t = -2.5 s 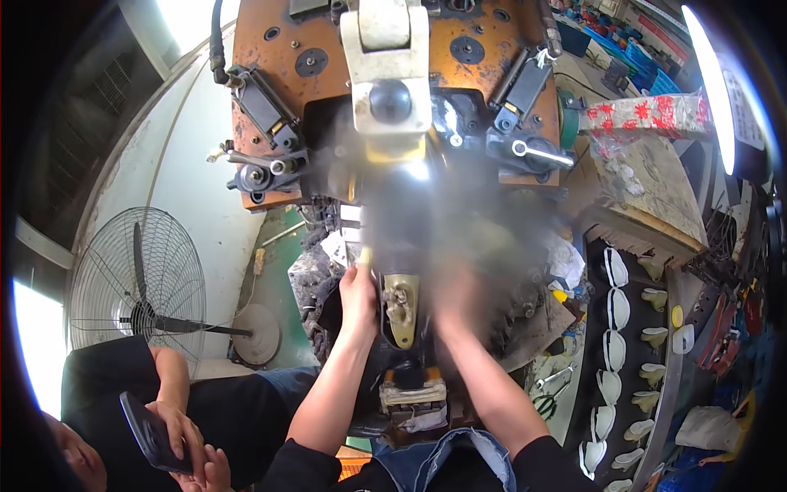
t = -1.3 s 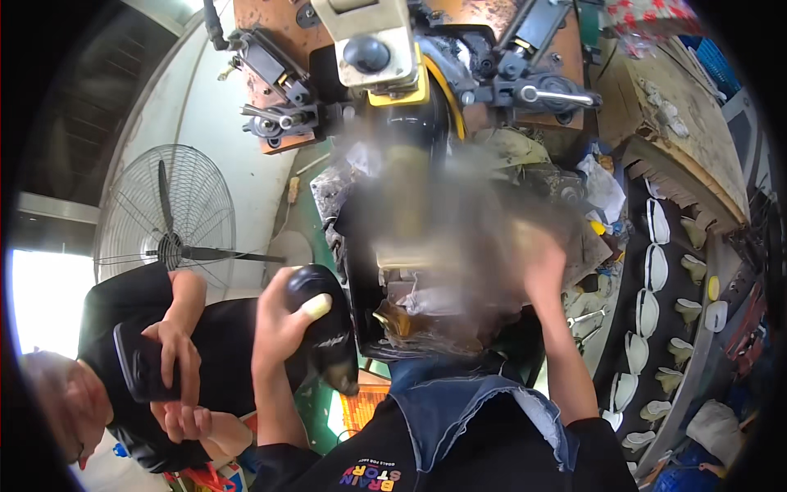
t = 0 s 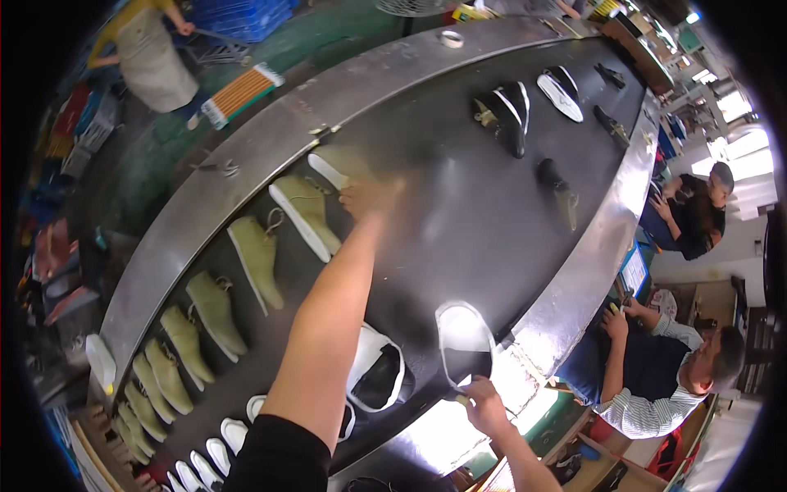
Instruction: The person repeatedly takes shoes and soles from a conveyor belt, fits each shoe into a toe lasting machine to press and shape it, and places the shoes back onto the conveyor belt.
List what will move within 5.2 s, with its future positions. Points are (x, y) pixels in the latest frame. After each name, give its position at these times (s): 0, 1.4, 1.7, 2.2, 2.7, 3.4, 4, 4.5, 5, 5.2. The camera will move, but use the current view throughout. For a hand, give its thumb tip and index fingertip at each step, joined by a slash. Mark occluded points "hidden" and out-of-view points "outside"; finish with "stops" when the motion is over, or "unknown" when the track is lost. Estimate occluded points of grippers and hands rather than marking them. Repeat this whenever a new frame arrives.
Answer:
black loafer upper with white lining: (466, 346) outside outside outside outside outside outside (353, 448) (435, 189) (435, 189)
olive green shoe last: (348, 176) outside outside outside outside outside outside (359, 447) (433, 187) (433, 187)
black loafer upper with white lining: (373, 367) (373, 367) (373, 367) (373, 367) (373, 367) (373, 367) (373, 367) (373, 367) (483, 337) (468, 342)
olive green shoe last: (305, 215) (305, 215) (305, 215) (305, 215) (305, 215) (305, 215) (305, 215) (305, 215) (358, 174) (367, 187)
right hand: (471, 396)/(468, 390) outside outside outside outside outside outside (437, 400)/(441, 380) (472, 380)/(475, 369) (455, 386)/(461, 370)

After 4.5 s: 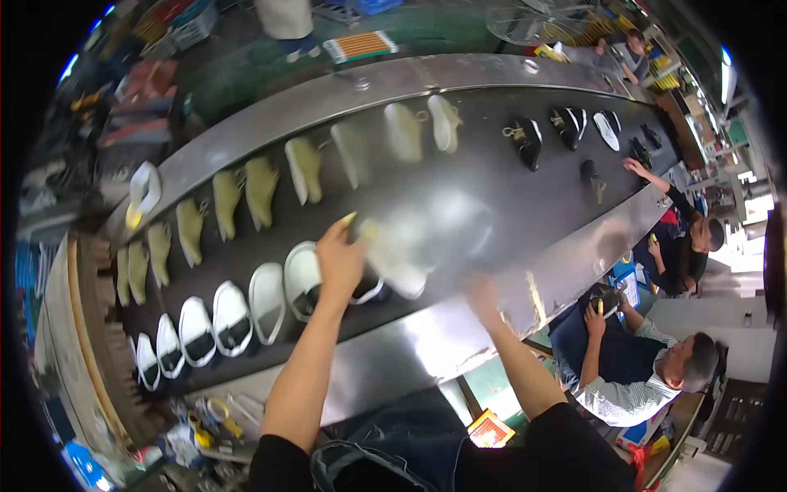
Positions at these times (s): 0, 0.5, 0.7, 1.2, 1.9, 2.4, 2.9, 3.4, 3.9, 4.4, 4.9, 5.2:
black loafer upper with white lining: (391, 256) (473, 137) stops
olive green shoe last: (393, 261) (472, 134) stops
black loafer upper with white lining: (461, 230) (488, 233) (483, 210) (326, 287) outside outside outside outside outside outside outside (258, 427)
olive green shoe last: (444, 123) (428, 114) (432, 122) (365, 281) outside outside outside outside outside outside outside (255, 434)
left hand: (351, 239)/(342, 225) (429, 143)/(415, 130) (412, 151)/(405, 143) (267, 305)/(279, 293) outside outside outside outside outside outside outside (228, 413)/(230, 401)
right hand: (441, 287)/(447, 272) (472, 276)/(476, 268) (466, 254)/(471, 245) (406, 249)/(390, 249) outside outside outside outside outside/(227, 489) outside outside (293, 430)/(284, 395)

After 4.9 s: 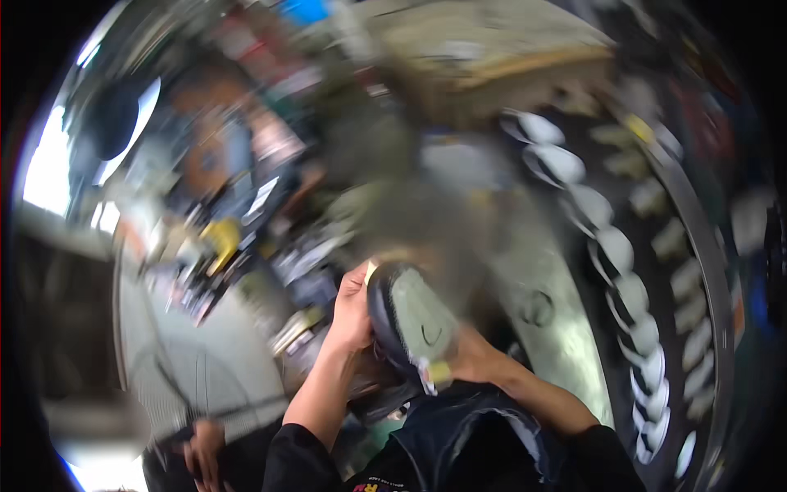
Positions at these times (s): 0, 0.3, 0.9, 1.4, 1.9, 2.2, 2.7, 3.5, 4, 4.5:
black loafer upper with white lining: (406, 326) (626, 357) (686, 439) stops
olive green shoe last: (421, 322) (644, 366) (696, 410) (714, 427) hidden hidden hidden hidden hidden hidden
black loafer upper with white lining: (691, 422) (691, 422) (666, 466) (699, 421) (624, 331) (441, 281) (269, 268) (285, 264) (307, 262) (307, 262)
olive green shoe last: (725, 394) (725, 394) (709, 415) (693, 442) (624, 376) (465, 356) (280, 310) (293, 312) (329, 312) (329, 312)
left hand: (368, 270)/(392, 272) (647, 334)/(640, 328) (688, 422)/(700, 412) (683, 393)/(686, 390) (625, 259)/(624, 257) (396, 218)/(410, 225) (253, 289)/(264, 286) (257, 291)/(270, 294) (313, 319)/(312, 322) (347, 393)/(338, 377)
right hand: (431, 371)/(417, 309) (608, 382)/(616, 364) (621, 481)/(623, 480) (682, 447)/(681, 443) (625, 343)/(610, 340) (479, 262)/(481, 271) (280, 251)/(280, 251) (295, 259)/(297, 269) (347, 257)/(347, 268) (385, 247)/(385, 243)

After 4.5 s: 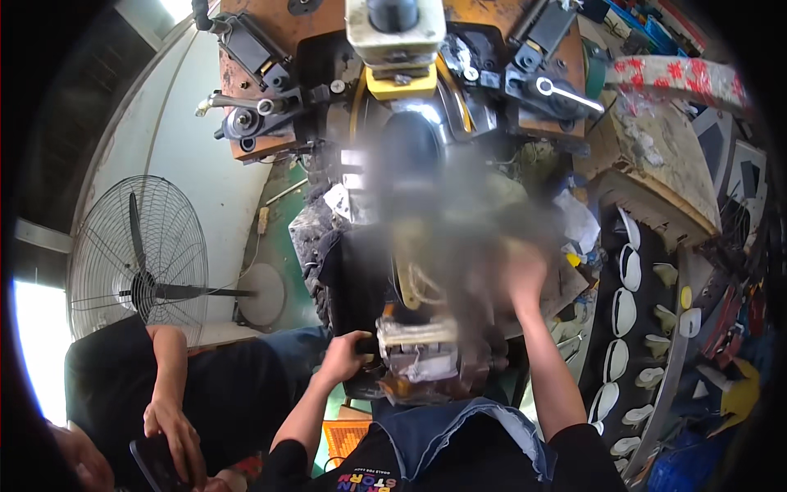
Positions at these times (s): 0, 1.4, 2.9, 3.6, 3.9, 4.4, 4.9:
black loafer upper with white lining: hidden outside (547, 301) (408, 201) (407, 201) (411, 202) (420, 208)
olive green shoe last: hidden outside (551, 381) (411, 268) (407, 268) (411, 269) (423, 281)
left hand: (370, 359)/(369, 337) outside (556, 276)/(548, 273) (373, 188)/(382, 194) (373, 189)/(381, 193) (371, 202)/(383, 212) (412, 350)/(405, 333)
right hand: (515, 255)/(515, 251) outside (591, 315)/(584, 319) (453, 199)/(444, 207) (451, 200)/(443, 212) (456, 204)/(449, 217) (536, 251)/(535, 258)

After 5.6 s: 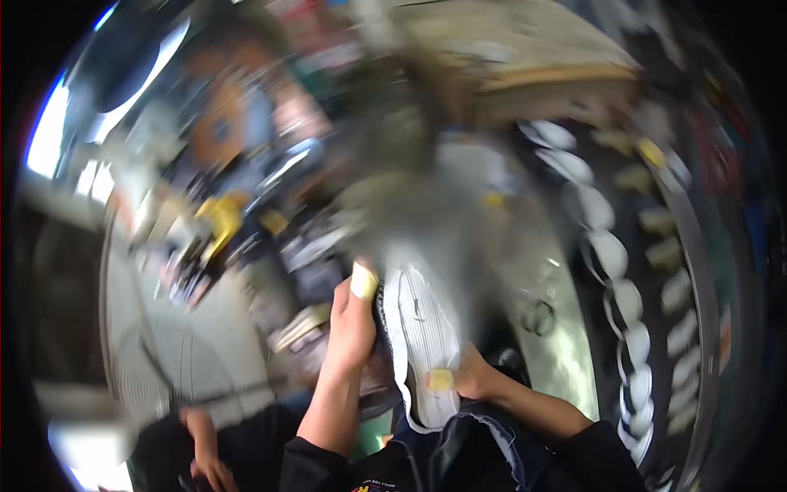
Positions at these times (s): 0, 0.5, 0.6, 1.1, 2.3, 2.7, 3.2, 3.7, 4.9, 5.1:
black loafer upper with white lining: (416, 344) (666, 429) (673, 445) (687, 460) stops
olive green shoe last: (424, 344) (650, 426) (663, 443) hidden hidden hidden hidden hidden hidden hidden
black loafer upper with white lining: hidden (637, 461) (639, 464) (651, 480) (408, 273) (260, 260) (268, 254) (266, 255) (283, 258) (283, 258)
olive green shoe last: hidden (707, 434) (707, 434) (687, 430) (438, 351) (270, 298) (272, 301) (272, 303) (316, 310) (316, 310)
left hand: (360, 269)/(377, 276) (672, 409)/(674, 398) (675, 424)/(681, 414) (666, 424)/(676, 412) (375, 216)/(380, 225) (251, 274)/(267, 272) (256, 268)/(265, 263) (256, 267)/(260, 263) (327, 354)/(320, 349) (368, 362)/(355, 354)
right hand: (425, 385)/(412, 328) (601, 460)/(603, 461) (605, 459)/(612, 461) (622, 484)/(624, 485) (460, 269)/(458, 275) (291, 238)/(295, 242) (296, 239)/(295, 250) (294, 240)/(295, 249) (434, 229)/(441, 232) (422, 234)/(431, 233)

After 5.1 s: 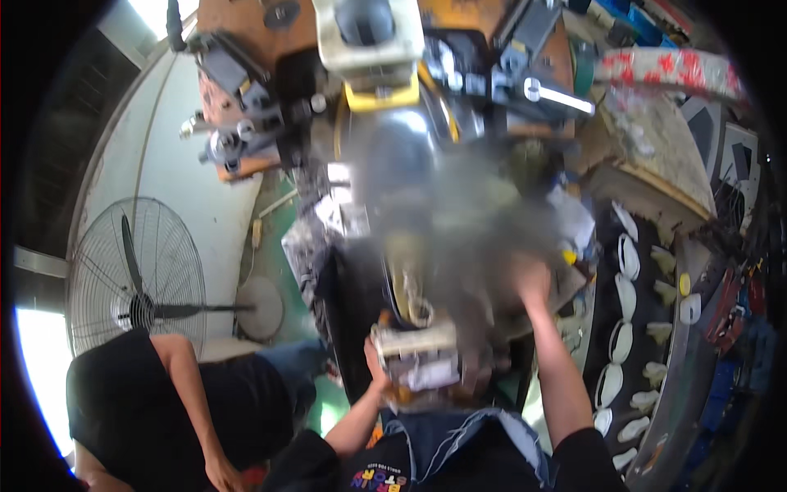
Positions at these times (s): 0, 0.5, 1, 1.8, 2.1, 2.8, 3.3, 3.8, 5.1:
black loafer upper with white lining: (403, 221) (498, 402) outside outside outside hidden hidden hidden hidden
olive green shoe last: (409, 289) (516, 405) outside outside outside hidden hidden hidden hidden
black loafer upper with white lining: outside outside outside outside outside (577, 333) (414, 216) (410, 191) (405, 200)
olive green shoe last: outside outside outside outside outside (575, 404) (449, 305) hidden (406, 269)
left hand: (399, 347)/(388, 333) (489, 330)/(497, 315) (604, 491)/(608, 484) outside (614, 485)/(609, 485) (603, 264)/(594, 261) (336, 271)/(401, 252) (306, 303)/(420, 301) (368, 195)/(378, 198)
right hand: (522, 261)/(527, 263) (517, 422)/(516, 362) outside outside outside (604, 343)/(596, 345) (465, 221)/(456, 229) (466, 218)/(454, 223) (448, 207)/(440, 225)

